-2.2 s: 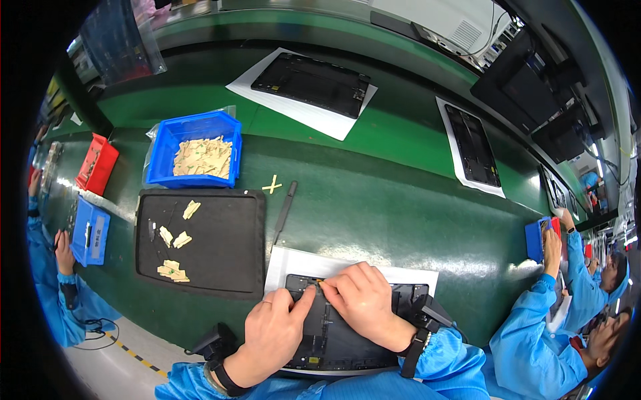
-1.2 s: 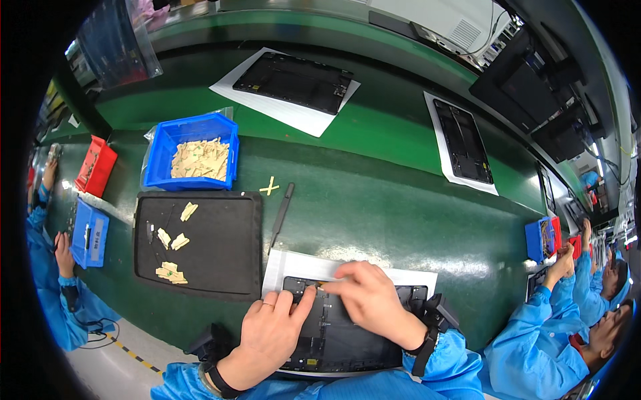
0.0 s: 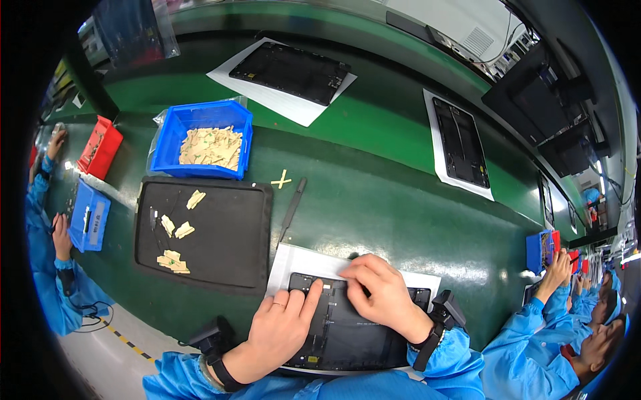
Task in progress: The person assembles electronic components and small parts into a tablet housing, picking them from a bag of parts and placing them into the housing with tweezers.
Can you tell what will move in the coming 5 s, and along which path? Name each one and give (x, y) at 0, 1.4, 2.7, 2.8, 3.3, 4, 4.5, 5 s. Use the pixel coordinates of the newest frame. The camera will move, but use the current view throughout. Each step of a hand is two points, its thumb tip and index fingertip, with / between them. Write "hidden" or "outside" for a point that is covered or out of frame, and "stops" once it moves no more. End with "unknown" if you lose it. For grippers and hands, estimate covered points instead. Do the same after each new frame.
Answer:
black tablet housing on white sheet: (353, 326) (357, 324) (382, 121) (336, 105) (264, 77) stops
black tablet housing on white sheet: (461, 142) (461, 142) (461, 142) (461, 142) (461, 142) (412, 120) (435, 228) (364, 331)
left hand: (303, 314)/(319, 285) (322, 319)/(320, 311) (319, 339)/(320, 319) (315, 342)/(320, 321) (310, 342)/(314, 319) (316, 336)/(317, 320) (312, 332)/(303, 302) (304, 336)/(301, 310)
right hand: (352, 279)/(346, 274) (333, 278)/(342, 272) (409, 88)/(411, 87) (354, 70)/(355, 70) (421, 96)/(438, 95) (424, 124)/(430, 124) (447, 254)/(451, 258) (368, 389)/(363, 379)

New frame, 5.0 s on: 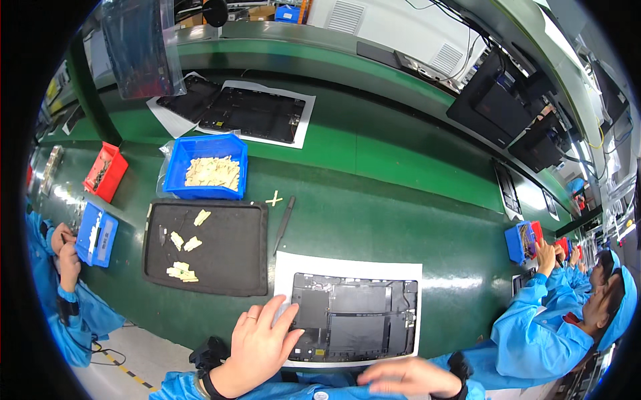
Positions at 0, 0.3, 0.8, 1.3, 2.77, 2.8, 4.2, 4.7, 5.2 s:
small orange flex component with wire: hidden hidden hidden hidden (192, 222) (198, 225) (296, 300) (292, 294) (286, 282)
left hand: (302, 337)/(296, 311) (308, 346)/(307, 330) (313, 340)/(310, 332) (306, 339)/(307, 331) (196, 234)/(194, 233) (201, 237)/(200, 236) (290, 306)/(286, 301) (279, 301)/(281, 291) (279, 290)/(279, 278)
right hand: (369, 387)/(363, 378) (328, 289)/(332, 279) (335, 292)/(341, 286) (307, 300)/(310, 295) (309, 308)/(308, 301) (305, 307)/(304, 298) (301, 301)/(299, 297) (301, 303)/(298, 295) (291, 291)/(289, 284)

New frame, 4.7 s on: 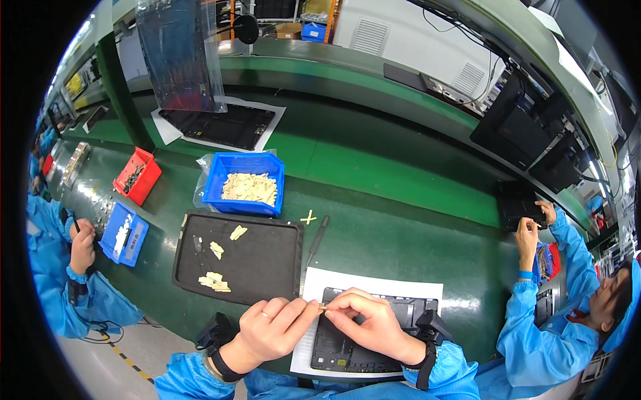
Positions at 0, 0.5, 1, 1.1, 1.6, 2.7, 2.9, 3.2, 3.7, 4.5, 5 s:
small orange flex component with wire: (322, 307) (319, 295) (313, 271) (315, 270) (300, 288) (252, 279) (259, 284) (264, 285) (224, 264) (353, 314) (352, 297)
left hand: (310, 312)/(313, 304) (311, 302)/(311, 292) (211, 201)/(213, 181) (243, 229)/(243, 213) (292, 294)/(289, 286) (245, 287)/(244, 276) (246, 295)/(248, 279) (250, 297)/(256, 284) (222, 272)/(220, 255) (326, 322)/(317, 275) (331, 317)/(336, 306)
right hand: (330, 315)/(328, 308) (323, 303)/(322, 297) (325, 275)/(325, 271) (325, 274)/(325, 271) (305, 293)/(305, 288) (281, 280)/(276, 288) (270, 283)/(264, 292) (268, 287)/(266, 294) (264, 215)/(266, 222) (359, 316)/(360, 313) (360, 299)/(366, 300)

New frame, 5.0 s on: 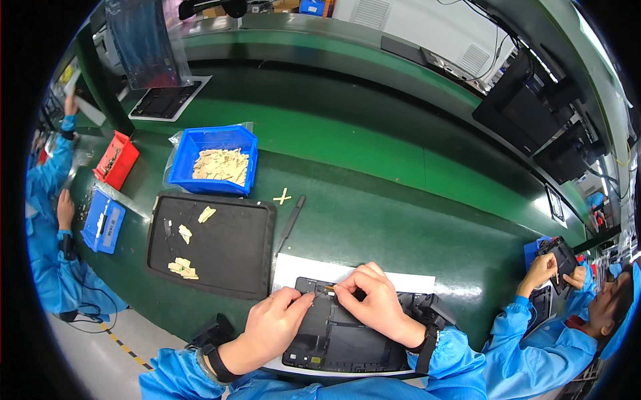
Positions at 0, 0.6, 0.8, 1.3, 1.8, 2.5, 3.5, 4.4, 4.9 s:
left hand: (305, 310)/(310, 299) (304, 311)/(311, 299) (304, 311)/(311, 300) (300, 313)/(314, 298) (300, 314)/(315, 296) (300, 315)/(315, 293) (300, 313)/(331, 291) (304, 317)/(319, 292) (304, 319)/(314, 293)

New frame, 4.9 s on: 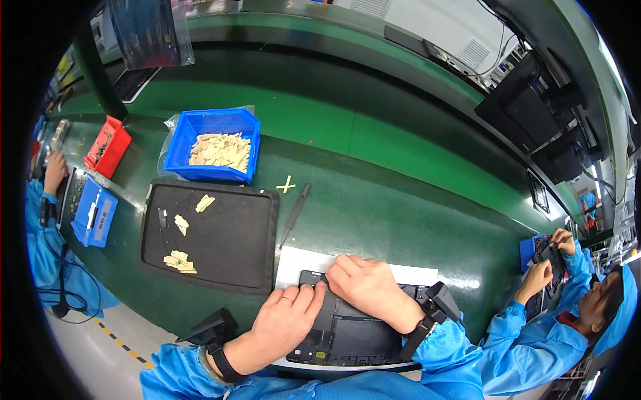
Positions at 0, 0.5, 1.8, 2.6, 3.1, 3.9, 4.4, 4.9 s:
black tablet housing on white sheet: (355, 321) (355, 321) (355, 321) (356, 322) (407, 142) (338, 94) stops
left hand: (308, 311)/(319, 284) (308, 311)/(319, 284) (317, 310)/(318, 301) (308, 316)/(308, 305) (291, 323)/(292, 313) (296, 318)/(301, 301) (287, 312)/(291, 299) (294, 313)/(299, 303)
right hand: (333, 281)/(336, 276) (334, 280)/(333, 275) (330, 278)/(340, 272) (355, 282)/(362, 273) (425, 107)/(424, 96) unknown

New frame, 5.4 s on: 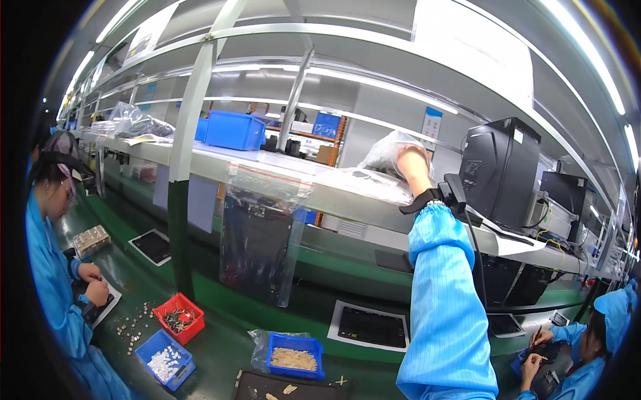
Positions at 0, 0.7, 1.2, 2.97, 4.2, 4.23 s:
clear plastic bag of parts: (391, 156) (391, 166) (389, 166) (398, 159) outside outside
right hand: (396, 153)/(400, 155) (389, 167)/(394, 165) (392, 165)/(397, 165) (435, 132)/(428, 133) outside outside

